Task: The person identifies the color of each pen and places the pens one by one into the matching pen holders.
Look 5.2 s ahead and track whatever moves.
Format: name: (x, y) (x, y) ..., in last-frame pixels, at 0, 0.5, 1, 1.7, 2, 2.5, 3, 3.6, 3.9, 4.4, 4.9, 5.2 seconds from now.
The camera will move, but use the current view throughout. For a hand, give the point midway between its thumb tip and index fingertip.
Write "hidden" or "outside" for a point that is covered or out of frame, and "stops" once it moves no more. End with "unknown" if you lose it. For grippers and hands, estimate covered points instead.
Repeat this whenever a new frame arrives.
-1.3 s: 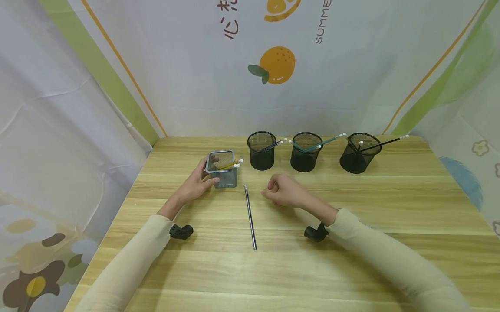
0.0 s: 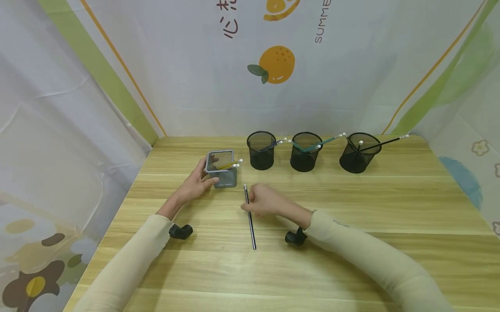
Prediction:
dark blue pencil with white eraser: (250, 217) (250, 217) (256, 218) (258, 210) (259, 204) (268, 201) (275, 193) (282, 176) (283, 167) (283, 156) (282, 137) (282, 127)
right hand: (243, 206) (247, 211) (248, 214) (249, 204) (251, 198) (258, 196) (268, 186) (278, 170) (280, 163) (280, 153) (279, 136) (278, 126)

